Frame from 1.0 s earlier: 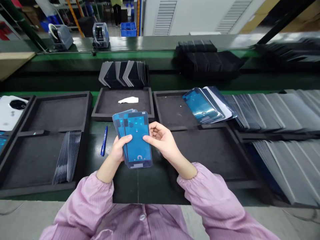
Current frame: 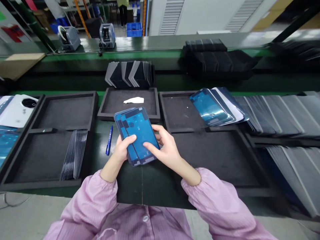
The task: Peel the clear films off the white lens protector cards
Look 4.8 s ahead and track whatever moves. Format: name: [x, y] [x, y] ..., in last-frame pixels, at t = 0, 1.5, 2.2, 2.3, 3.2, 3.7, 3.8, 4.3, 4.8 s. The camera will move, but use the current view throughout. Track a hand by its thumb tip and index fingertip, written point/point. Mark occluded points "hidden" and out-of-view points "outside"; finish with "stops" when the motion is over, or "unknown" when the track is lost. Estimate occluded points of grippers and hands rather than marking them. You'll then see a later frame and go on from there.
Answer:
stack of phone back covers with blue film: [137, 136] [142, 137] [143, 135] [143, 136] [144, 137] [143, 135] [144, 134] [136, 131] [137, 129]
left hand: [136, 135]/[134, 128] [136, 131]/[135, 127] [128, 126]/[141, 127] [127, 126]/[141, 125] [130, 131]/[136, 129] [137, 132]/[134, 128] [135, 130]/[134, 127] [130, 126]/[129, 116] [137, 127]/[135, 117]
right hand: [143, 144]/[147, 131] [159, 128]/[160, 123] [159, 125]/[161, 123] [159, 125]/[162, 124] [154, 133]/[155, 127] [148, 136]/[149, 128] [152, 132]/[154, 123] [146, 132]/[150, 126] [143, 133]/[146, 127]

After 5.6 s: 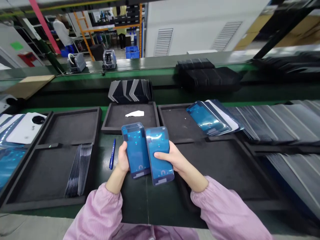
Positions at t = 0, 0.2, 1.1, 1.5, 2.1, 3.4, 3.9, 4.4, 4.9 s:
stack of phone back covers with blue film: [147, 153] [147, 151] [146, 150] [144, 148] [146, 146] stops
left hand: [126, 139]/[137, 138] [130, 141]/[145, 135] [136, 142]/[139, 139] [139, 142]/[138, 137] [131, 142]/[140, 131] [132, 139]/[135, 135] [136, 141]/[135, 138] [143, 143]/[140, 139] [144, 144]/[141, 139]
right hand: [153, 155]/[150, 141] [157, 148]/[152, 140] [151, 148]/[153, 139] [149, 148]/[152, 138] [165, 137]/[160, 131] [154, 144]/[152, 137] [156, 144]/[156, 136] [155, 143]/[160, 135] [151, 146]/[152, 139]

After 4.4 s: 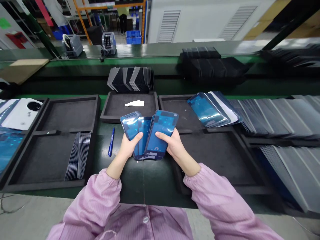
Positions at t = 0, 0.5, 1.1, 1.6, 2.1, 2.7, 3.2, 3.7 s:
left hand: [143, 132]/[139, 128] [144, 133]/[141, 128] [130, 129]/[130, 126] [136, 129]/[131, 124] [130, 128]/[133, 125] [139, 133]/[133, 125] [127, 129]/[137, 125] [139, 131]/[137, 127]
right hand: [155, 132]/[160, 124] [151, 135]/[152, 128] [159, 129]/[159, 124] [154, 131]/[156, 126] [159, 130]/[157, 124] [157, 131]/[156, 125] [163, 126]/[160, 120] [158, 131]/[158, 125]

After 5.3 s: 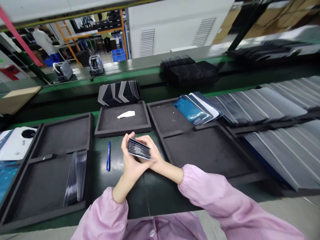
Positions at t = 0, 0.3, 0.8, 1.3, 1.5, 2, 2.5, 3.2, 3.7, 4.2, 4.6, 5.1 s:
stack of phone back covers with blue film: [139, 149] [138, 150] [129, 152] [130, 149] [131, 152] stops
left hand: [157, 159]/[124, 134] [151, 153]/[129, 141] [140, 161]/[122, 142] [139, 155]/[121, 130] [138, 152]/[126, 130] [134, 157]/[127, 128] [135, 152]/[127, 128] [135, 152]/[126, 129] [134, 152]/[126, 130] [133, 149]/[126, 131] [136, 149]/[128, 131] [134, 149]/[127, 133]
right hand: [136, 155]/[136, 142] [135, 152]/[132, 145] [135, 173]/[129, 141] [134, 177]/[127, 152] [132, 179]/[127, 154] [133, 176]/[128, 154] [134, 178]/[127, 153] [135, 179]/[126, 153] [136, 179]/[127, 154] [135, 178]/[127, 153] [134, 179]/[127, 154] [132, 179]/[129, 154]

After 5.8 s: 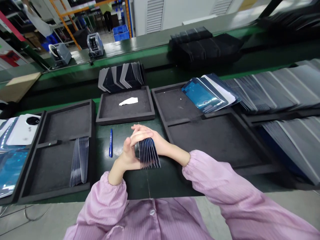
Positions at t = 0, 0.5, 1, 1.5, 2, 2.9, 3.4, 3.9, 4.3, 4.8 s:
stack of phone back covers with blue film: [149, 153] [147, 152] [144, 151] [143, 150] [142, 151] [135, 147] [137, 149] [127, 137] [143, 141] [128, 140]
left hand: [157, 170]/[125, 139] [158, 173]/[120, 139] [157, 174]/[116, 137] [155, 176]/[113, 138] [156, 173]/[111, 138] [150, 170]/[125, 126] [151, 171]/[127, 131] [129, 139]/[115, 117] [125, 152]/[136, 121] [127, 145]/[116, 116]
right hand: [136, 151]/[132, 134] [136, 154]/[132, 134] [136, 155]/[131, 134] [136, 155]/[132, 133] [136, 153]/[132, 134] [136, 155]/[131, 132] [136, 154]/[132, 133] [136, 158]/[132, 127] [161, 154]/[139, 158] [141, 153]/[133, 140]

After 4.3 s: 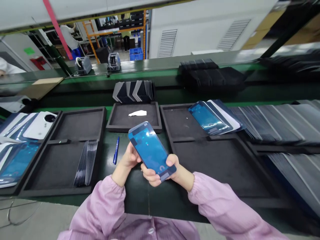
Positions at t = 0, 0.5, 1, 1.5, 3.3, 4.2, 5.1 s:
stack of phone back covers with blue film: [151, 151] [136, 148] [146, 153] [146, 153] [143, 154] [142, 153] [145, 156]
left hand: [135, 158]/[145, 132] [137, 152]/[127, 124] [152, 152]/[143, 129] [150, 152]/[142, 127] [142, 142]/[139, 127] [146, 145]/[141, 128] [154, 176]/[148, 152]
right hand: [167, 166]/[145, 167] [147, 162]/[140, 149] [143, 162]/[145, 134] [142, 163]/[145, 133] [142, 165]/[144, 131] [141, 168]/[145, 131] [142, 174]/[140, 137]

